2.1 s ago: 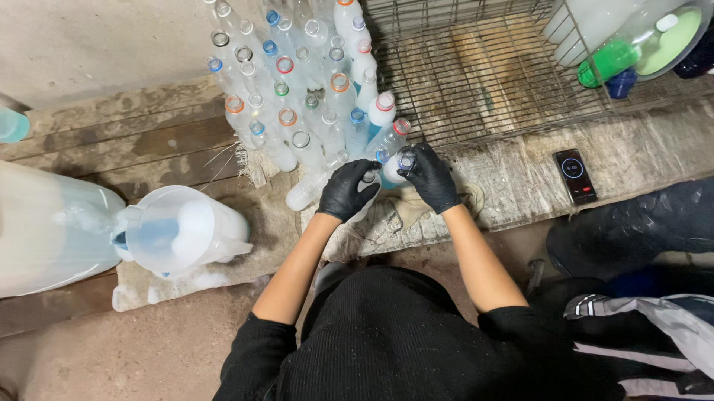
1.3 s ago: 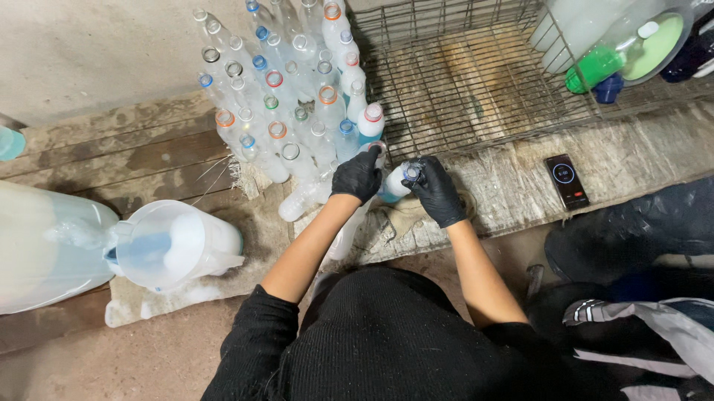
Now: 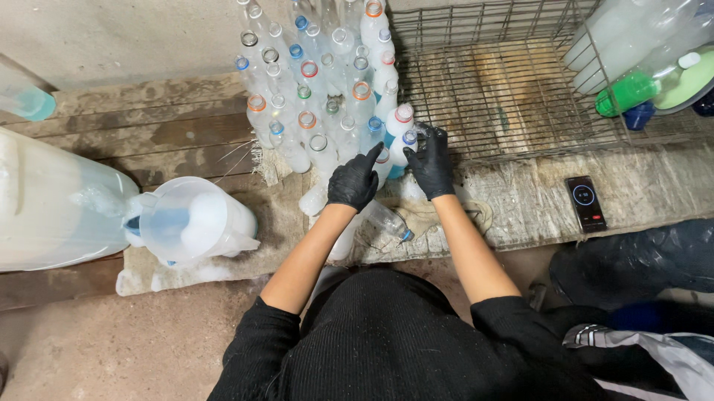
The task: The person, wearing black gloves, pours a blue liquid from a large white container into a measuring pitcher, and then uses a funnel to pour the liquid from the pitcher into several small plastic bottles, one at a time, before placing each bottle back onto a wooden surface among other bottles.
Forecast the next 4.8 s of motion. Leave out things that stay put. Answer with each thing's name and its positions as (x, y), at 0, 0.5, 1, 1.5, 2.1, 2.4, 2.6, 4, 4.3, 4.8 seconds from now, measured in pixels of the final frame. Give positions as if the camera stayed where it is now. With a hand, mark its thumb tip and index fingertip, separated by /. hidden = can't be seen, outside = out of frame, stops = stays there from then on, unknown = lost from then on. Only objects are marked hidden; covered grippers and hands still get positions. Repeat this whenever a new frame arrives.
clear bottle with dark neck ring: (349, 226) (362, 225) (328, 243) (232, 311) (149, 355) (130, 325) (114, 308) (94, 236) (104, 230) (123, 230)
left hand: (373, 174)/(379, 146) (361, 186)/(365, 155) (338, 231)/(323, 200) (255, 321)/(219, 284) (183, 350)/(141, 324) (168, 323)/(122, 297) (151, 305)/(106, 280) (124, 244)/(93, 207) (132, 239)/(102, 201) (151, 241)/(120, 200)
right hand: (405, 147)/(421, 124) (384, 198)/(394, 176) (310, 265)/(317, 216) (246, 326)/(240, 278) (202, 323)/(193, 291) (171, 282)/(159, 257) (151, 258)/(140, 228) (185, 184)/(184, 161) (159, 219)/(159, 195) (248, 258)/(260, 247)

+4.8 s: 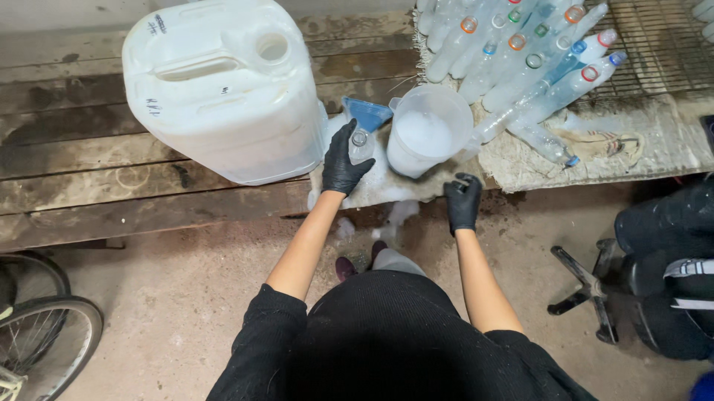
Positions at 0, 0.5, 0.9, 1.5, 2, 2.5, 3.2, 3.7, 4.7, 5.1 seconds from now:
large white jerrycan: (226, 92) (226, 92) (226, 92) (226, 92) (238, 90) (242, 93) (239, 122) (263, 183) (276, 218) (276, 227)
clear measuring pitcher: (428, 130) (426, 131) (440, 151) (391, 191) (326, 204) (319, 226) (334, 267) (349, 301) (349, 323) (348, 316)
left hand: (374, 160)/(354, 118) (372, 160)/(342, 118) (354, 171)/(324, 141) (261, 130)/(227, 106) (236, 58)/(213, 43) (245, 64)/(218, 54) (254, 135)/(231, 133) (296, 227)/(274, 221) (322, 299)/(307, 293) (281, 321)/(266, 311)
right hand: (444, 182)/(458, 172) (446, 152)/(463, 133) (464, 163)/(481, 146) (428, 179)/(431, 158) (374, 201)/(374, 176) (364, 226)/(367, 205) (386, 273)/(383, 240) (393, 299)/(398, 276) (373, 319)/(389, 295) (371, 319)/(385, 294)

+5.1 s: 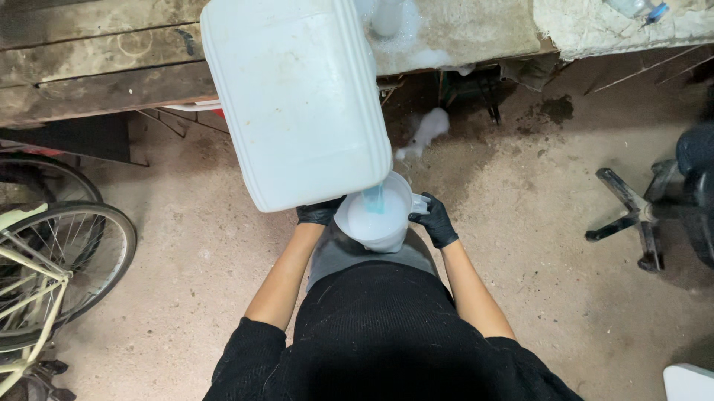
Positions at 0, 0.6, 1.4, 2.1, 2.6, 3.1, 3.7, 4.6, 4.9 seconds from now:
large white jerrycan: (297, 100) (294, 114) (295, 108) (290, 83) (283, 55) outside outside outside outside
clear measuring pitcher: (375, 212) (372, 214) (370, 211) (363, 208) (362, 196) (353, 130) (312, 37) (421, 21) outside
left hand: (305, 188)/(288, 181) (279, 211)/(261, 198) (350, 177)/(322, 160) (345, 165)/(322, 151) (331, 139)/(304, 157) outside/(261, 19) outside outside outside
right hand: (400, 215)/(415, 193) (397, 221)/(407, 207) (397, 216)/(408, 202) (391, 219)/(405, 200) (404, 215)/(421, 198) (416, 157)/(432, 138) (386, 91)/(401, 75) (464, 94)/(491, 88) (496, 95)/(521, 91)

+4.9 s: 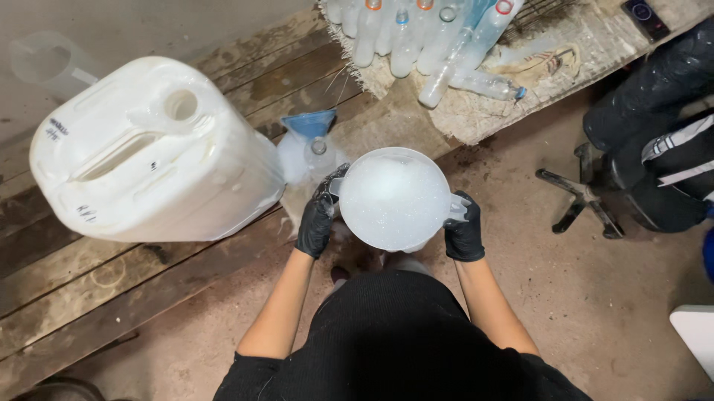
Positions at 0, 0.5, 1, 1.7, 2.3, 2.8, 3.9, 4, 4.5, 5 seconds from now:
clear measuring pitcher: (394, 200) (419, 135) (422, 113) (420, 105) stops
blue funnel: (309, 125) (309, 125) (309, 125) (309, 125) (309, 125) (305, 128) (351, 101) (351, 104) (352, 111) (340, 117)
clear bottle with dark neck ring: (320, 157) (320, 157) (320, 157) (320, 157) (313, 164) (308, 171) (355, 156) (355, 159) (360, 176) (360, 176)
left hand: (336, 182)/(347, 165) (382, 123)/(372, 116) (384, 99)/(377, 94) (389, 154)/(369, 131) (331, 164)/(308, 142) (324, 176)/(301, 150) (369, 150)/(342, 130) (367, 152)/(338, 131) (354, 158)/(314, 130) (358, 151)/(327, 142)
right hand: (434, 219)/(450, 204) (434, 166)/(446, 145) (432, 144)/(443, 121) (438, 166)/(452, 145) (330, 143)/(333, 118) (318, 126)/(319, 114) (389, 120)/(383, 115) (389, 125)/(382, 120) (389, 128)/(384, 122) (424, 116)/(428, 87)

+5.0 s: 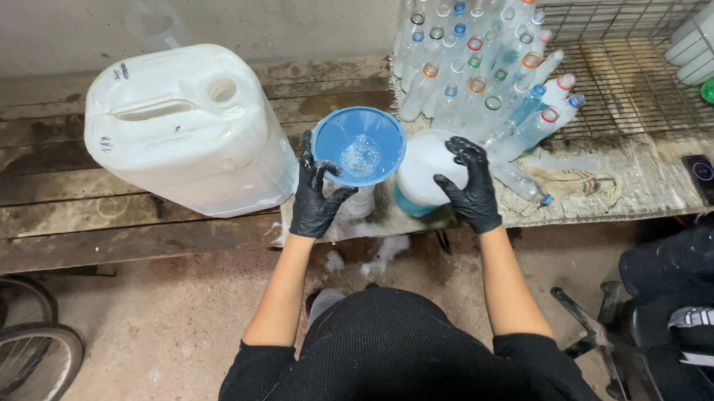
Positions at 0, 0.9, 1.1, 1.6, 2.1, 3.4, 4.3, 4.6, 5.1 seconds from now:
clear measuring pitcher: (431, 170) (430, 167) (444, 169) (478, 155) (476, 145) (481, 146) (476, 145) (476, 144) (473, 150)
blue funnel: (358, 147) (348, 154) (339, 153) (352, 154) (360, 156) stops
left hand: (362, 183)/(339, 164) (356, 193)/(306, 145) (343, 190)/(286, 142) (348, 191)/(331, 182) (360, 194)/(340, 183) (363, 194)/(344, 186) (361, 192)/(341, 183) stops
right hand: (435, 176)/(447, 151) (459, 173)/(466, 169) (481, 171)/(487, 167) (533, 162)/(541, 144) (525, 144)/(549, 116) (520, 130)/(541, 100) (513, 132)/(534, 100) (519, 129)/(539, 99) (522, 134)/(543, 103)

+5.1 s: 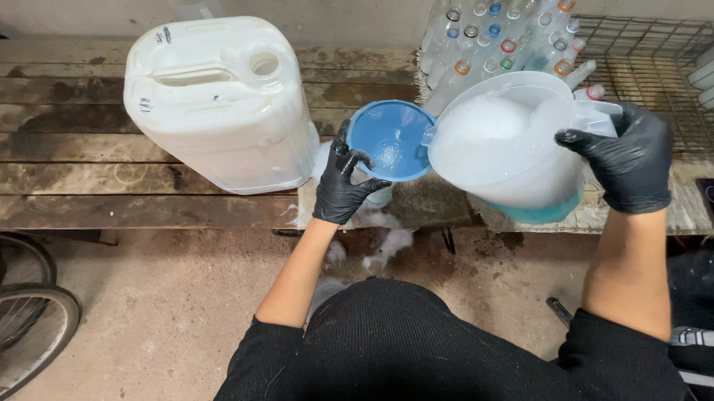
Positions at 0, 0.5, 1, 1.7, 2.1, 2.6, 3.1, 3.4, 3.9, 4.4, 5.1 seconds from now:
clear measuring pitcher: (508, 146) (517, 148) (515, 147) (499, 141) (450, 143) (446, 149) (454, 156) stops
blue funnel: (393, 140) (396, 141) (397, 140) (400, 140) (392, 134) (393, 131) (401, 127) (403, 127) (374, 112) (344, 162) (350, 167)
clear bottle with dark neck ring: (377, 195) (377, 195) (377, 195) (377, 195) (377, 195) (377, 195) (377, 195) (383, 187) (384, 179) (389, 183) (406, 207)
left hand: (388, 178)/(369, 165) (391, 180)/(372, 165) (392, 177)/(373, 166) (393, 177)/(373, 166) (389, 171)/(371, 155) (388, 166)/(371, 150) (397, 161)/(378, 146) (399, 160)/(379, 146) (374, 147)/(353, 139) (354, 172)/(334, 170) (360, 186)/(349, 165)
right hand: (559, 134)/(583, 106) (557, 133)/(583, 105) (564, 134)/(586, 108) (549, 136)/(552, 128) (475, 133)/(480, 138) (471, 155)/(475, 158) (471, 172)/(489, 166) (389, 171)/(394, 167) (381, 169)/(394, 156) (378, 181)/(390, 161) (402, 199)/(417, 185)

